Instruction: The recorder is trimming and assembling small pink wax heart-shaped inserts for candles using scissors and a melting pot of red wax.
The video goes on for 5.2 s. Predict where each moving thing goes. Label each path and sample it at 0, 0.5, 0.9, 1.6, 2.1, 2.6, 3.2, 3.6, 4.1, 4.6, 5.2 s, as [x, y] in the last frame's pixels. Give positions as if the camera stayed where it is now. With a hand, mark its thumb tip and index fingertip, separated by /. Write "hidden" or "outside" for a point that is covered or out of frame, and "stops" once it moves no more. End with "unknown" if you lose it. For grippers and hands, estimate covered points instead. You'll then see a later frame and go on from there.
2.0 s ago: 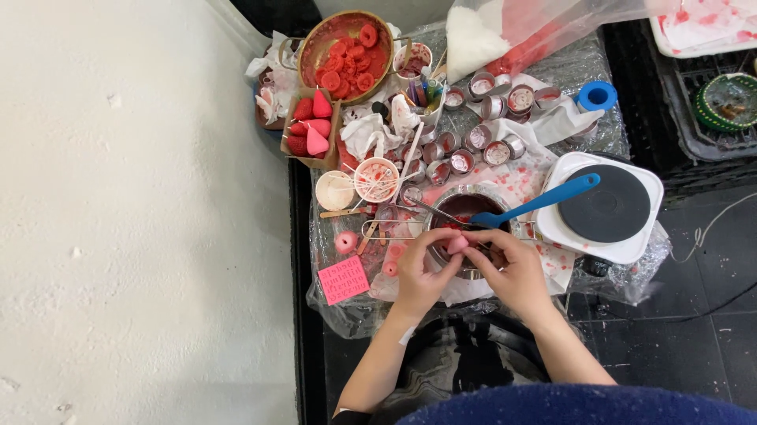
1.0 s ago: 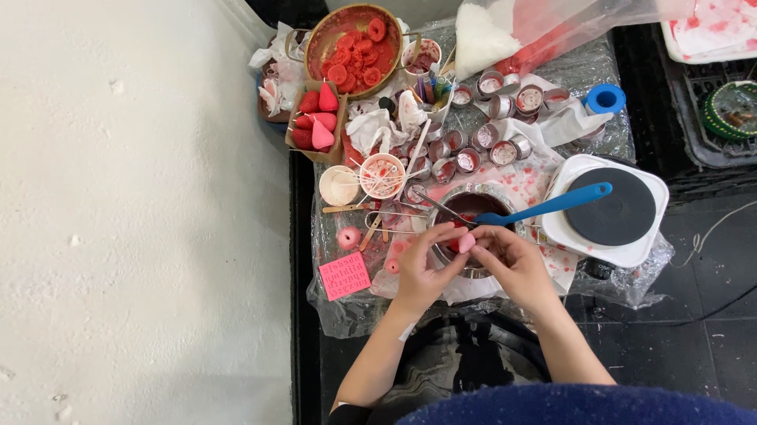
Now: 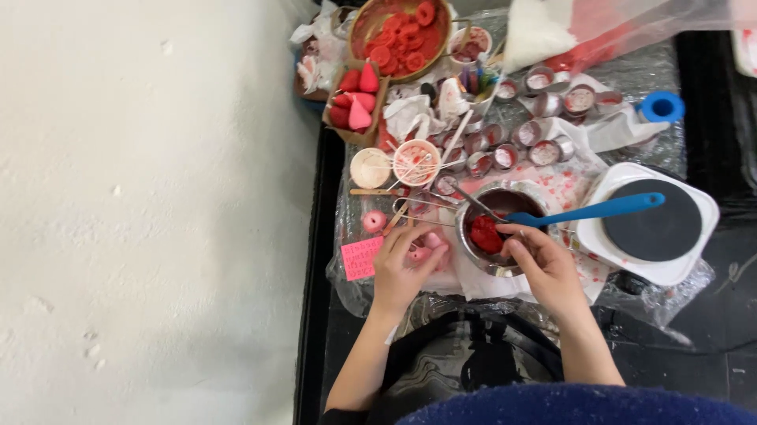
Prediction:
small pink wax piece: [432, 240] [386, 229] [359, 237] [371, 240] [381, 240] [416, 240] [419, 244] [420, 245] [418, 248] [429, 224] [486, 216]
thin metal pick tool: hidden hidden hidden hidden hidden hidden hidden hidden hidden [477, 195] [552, 241]
left hand: [442, 247]/[428, 228] [394, 238]/[385, 216] [350, 237]/[361, 229] [364, 241]/[370, 234] [378, 241]/[380, 231] [410, 241]/[390, 208] [413, 245]/[409, 222] [413, 245]/[407, 221] [412, 247]/[410, 222] [426, 229]/[427, 215] [475, 221]/[484, 203]
right hand: [510, 245]/[499, 230] [479, 252]/[466, 227] [404, 251]/[401, 236] [502, 207]/[500, 196] [527, 232]/[528, 211] [464, 216]/[463, 204] [451, 190]/[454, 191] [451, 183]/[453, 186] [460, 197]/[454, 192] [500, 228]/[501, 207] [559, 264]/[556, 256]

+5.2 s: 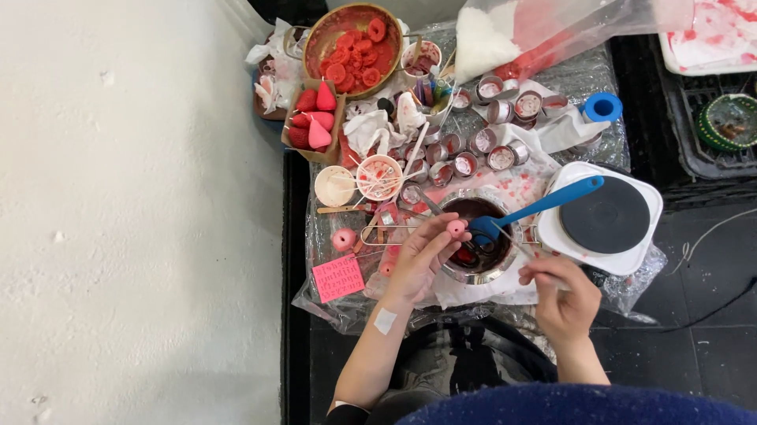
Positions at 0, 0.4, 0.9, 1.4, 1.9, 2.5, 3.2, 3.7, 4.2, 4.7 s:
small pink wax piece: [457, 228] [461, 230] [460, 228] [463, 230] [461, 229] [463, 232] [463, 246] [422, 229] [448, 249] [451, 252]
thin metal pick tool: [520, 248] [525, 271] [518, 274] [514, 271] [517, 259] [516, 252] [511, 247] [509, 239] [513, 234] [529, 238]
left hand: [446, 233]/[454, 215] [453, 238]/[458, 216] [451, 236]/[457, 211] [453, 236]/[462, 214] [454, 234]/[461, 214] [461, 239]/[464, 220] [463, 258]/[457, 235] [424, 233]/[420, 218] [460, 258]/[451, 235] [464, 262]/[456, 239]
right hand: [530, 270]/[526, 262] [554, 287]/[536, 280] [545, 287]/[529, 282] [528, 282]/[516, 276] [535, 270]/[517, 268] [538, 262]/[520, 258] [520, 253]/[520, 246] [541, 245]/[545, 237] [558, 238]/[546, 232] [557, 252]/[530, 221]

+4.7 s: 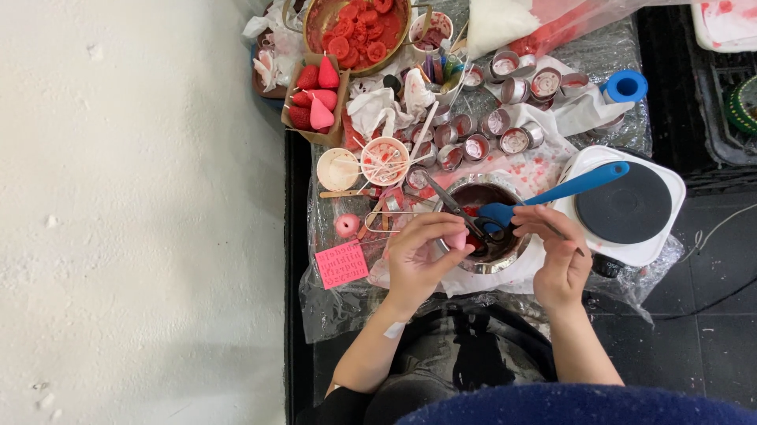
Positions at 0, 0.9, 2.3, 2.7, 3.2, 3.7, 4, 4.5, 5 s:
small pink wax piece: [455, 240] [464, 231] stops
thin metal pick tool: [538, 227] [550, 245] [541, 272] stops
right hand: [567, 242]/[540, 208] [540, 235]/[542, 219] [499, 253]/[506, 249] [499, 252]/[507, 249] [501, 252]/[509, 249] [498, 250]/[506, 248] [497, 248]/[504, 248] stops

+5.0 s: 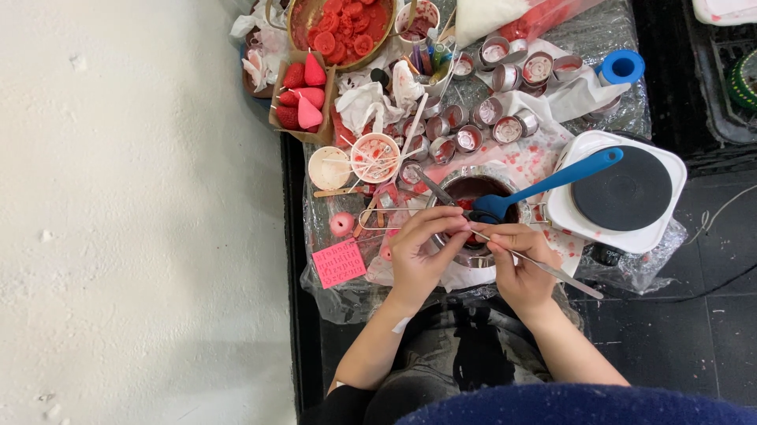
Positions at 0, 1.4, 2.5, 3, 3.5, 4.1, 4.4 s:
small pink wax piece: [465, 226] [333, 228] hidden hidden hidden [329, 224] [358, 227]
thin metal pick tool: [536, 263] [455, 216] [412, 194] stops
pink tweezers: hidden hidden hidden hidden [428, 181] [430, 189] [416, 226]
left hand: [466, 235]/[462, 221] [332, 229]/[328, 220] [355, 189]/[346, 184] [370, 200]/[363, 189] [373, 202]/[363, 203] [345, 230]/[337, 229] [398, 262]/[391, 253]
right hand: [490, 238]/[501, 238] [445, 220]/[459, 217] [428, 191]/[428, 186] [448, 194]/[447, 187] [439, 186]/[425, 175] [423, 205]/[420, 191] [433, 221]/[405, 233]

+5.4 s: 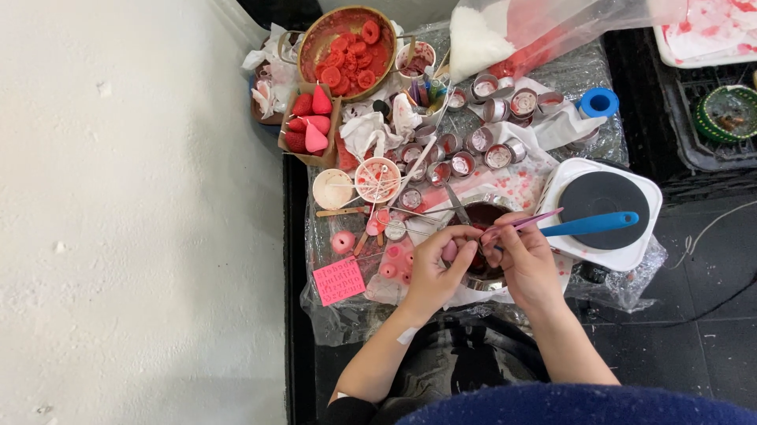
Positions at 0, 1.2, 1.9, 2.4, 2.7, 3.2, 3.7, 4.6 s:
small pink wax piece: [450, 250] [454, 227] [468, 242] [470, 245] [471, 247] stops
pink tweezers: [526, 221] [531, 270] [530, 254] [538, 276] stops
left hand: [473, 246]/[476, 233] [438, 225]/[456, 211] [472, 251]/[473, 235] [473, 255]/[475, 237] stops
right hand: [508, 228]/[499, 223] [497, 259]/[509, 252] [512, 246]/[513, 239] [515, 262]/[532, 267] stops

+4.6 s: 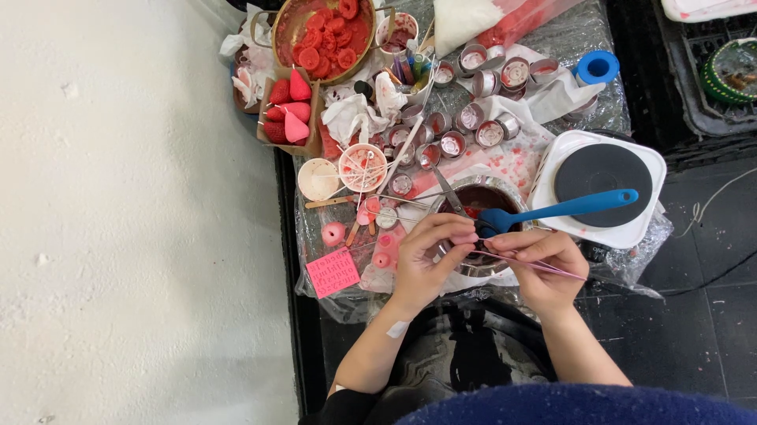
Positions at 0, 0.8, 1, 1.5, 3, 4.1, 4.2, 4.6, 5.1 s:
small pink wax piece: [468, 237] [457, 232] [456, 232] [455, 237] [456, 234] [437, 225] [429, 222] [421, 221] [340, 238]
pink tweezers: [535, 263] [545, 246] [545, 246] [524, 268] [515, 264] [533, 236] [534, 235] [519, 222] [428, 206]
left hand: [469, 247]/[469, 228] [464, 245]/[457, 231] [463, 244]/[456, 231] [464, 245]/[454, 231] [464, 242]/[456, 231] [446, 226]/[438, 219] [440, 225]/[429, 214] [429, 230]/[421, 217] [349, 244]/[334, 232]
right hand: [507, 250]/[525, 252] [517, 236]/[541, 231] [514, 239]/[538, 232] [491, 254]/[516, 250] [486, 249]/[508, 244] [501, 229]/[521, 222] [506, 227]/[529, 220] [502, 221]/[512, 210] [421, 212]/[422, 195]

